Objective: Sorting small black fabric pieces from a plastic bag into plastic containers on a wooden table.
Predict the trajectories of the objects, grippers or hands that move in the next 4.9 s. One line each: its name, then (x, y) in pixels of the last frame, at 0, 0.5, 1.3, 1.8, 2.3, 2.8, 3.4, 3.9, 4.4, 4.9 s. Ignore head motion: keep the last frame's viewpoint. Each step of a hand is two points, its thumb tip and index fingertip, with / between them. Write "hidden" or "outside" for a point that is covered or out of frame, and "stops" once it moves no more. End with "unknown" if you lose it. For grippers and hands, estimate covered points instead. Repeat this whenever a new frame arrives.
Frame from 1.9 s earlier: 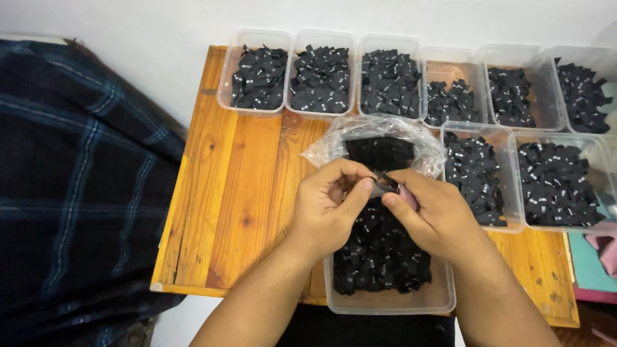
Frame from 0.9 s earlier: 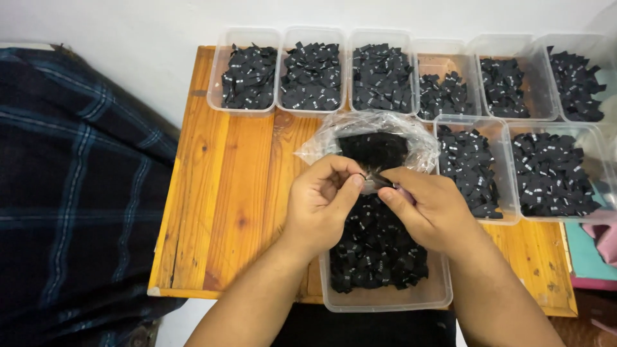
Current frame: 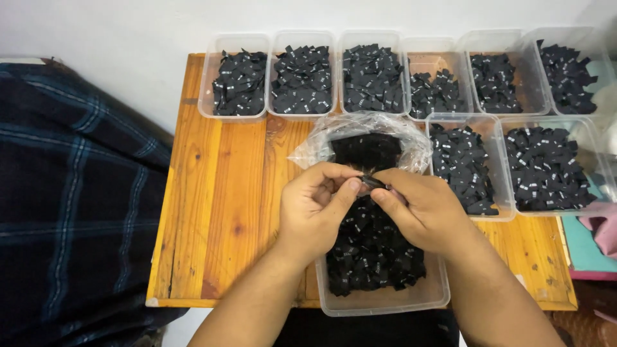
pink thread snips: (389, 190) (389, 190) (391, 187) (392, 189) (390, 191) (390, 192) (391, 193) (402, 175) (400, 179) (394, 187)
small black fabric label: (367, 182) (365, 183) (364, 179) (364, 179) (368, 187) (368, 186) (368, 186) (356, 171) (358, 171) (368, 180)
left hand: (357, 177)/(361, 170) (354, 177)/(357, 169) (356, 179)/(357, 168) (355, 178)/(356, 170) (360, 182)/(359, 174) (362, 185)/(361, 179) (362, 184)/(361, 180) (349, 176)/(355, 159) (356, 179)/(355, 156) (362, 180)/(361, 168)
right hand: (377, 192)/(372, 183) (377, 192)/(368, 184) (377, 194)/(376, 182) (378, 191)/(373, 180) (374, 195)/(373, 183) (374, 195)/(373, 186) (376, 192)/(373, 192) (392, 173)/(383, 173) (387, 179)/(384, 177) (379, 190)/(375, 181)

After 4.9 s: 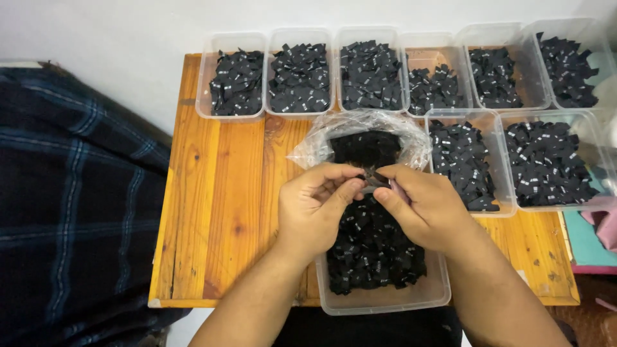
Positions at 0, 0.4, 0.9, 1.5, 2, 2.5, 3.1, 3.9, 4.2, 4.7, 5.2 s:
pink thread snips: (392, 185) (391, 191) (392, 192) (392, 192) (392, 192) (392, 192) (392, 192) (394, 193) (394, 193) (395, 194) (404, 178)
left hand: (361, 179)/(359, 166) (358, 179)/(360, 172) (362, 183)/(365, 178) (363, 184)/(365, 179) (364, 184)/(365, 181) (365, 184)/(366, 182) (366, 185)/(366, 183) (365, 185)/(366, 181) (365, 186)/(366, 181) (366, 187)/(367, 183) (355, 176)/(357, 162)
right hand: (377, 188)/(373, 179) (377, 191)/(374, 186) (377, 190)/(374, 190) (376, 192)/(376, 188) (377, 192)/(374, 190) (378, 192)/(376, 186) (377, 191)/(375, 189) (377, 193)/(375, 189) (377, 193)/(376, 188) (378, 193)/(377, 191) (392, 176)/(388, 173)

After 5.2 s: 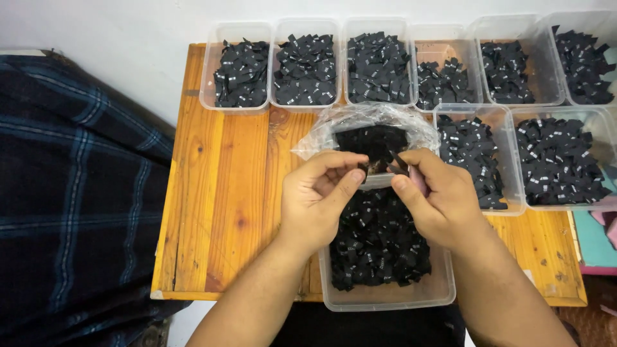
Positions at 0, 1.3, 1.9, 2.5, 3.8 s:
pink thread snips: (411, 173) (414, 185) (416, 185) (408, 173) (449, 165)
small black fabric label: (363, 169) (380, 183) (382, 183) (367, 166) hidden
left hand: (361, 170)/(363, 155) (375, 184)/(376, 178) (382, 186)/(382, 177) (363, 169)/(362, 158) (368, 175)/(365, 149)
right hand: (399, 171)/(395, 167) (389, 184)/(387, 181) (394, 181)/(391, 181) (397, 177)/(387, 166) (438, 166)/(418, 155)

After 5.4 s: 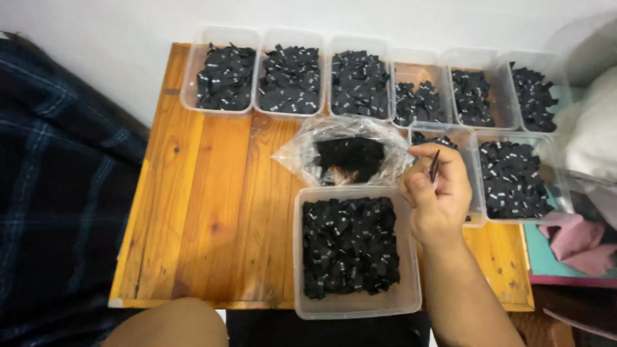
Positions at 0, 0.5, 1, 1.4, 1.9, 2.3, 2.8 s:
pink thread snips: (433, 171) (438, 172) (438, 176) (445, 177) (435, 180) (431, 181) (412, 200)
right hand: (417, 171)/(416, 150) (421, 173)/(422, 148) (421, 176)/(422, 151) (425, 173)/(426, 155) (414, 173)/(418, 157) (410, 174)/(415, 157) (385, 205)/(378, 187)

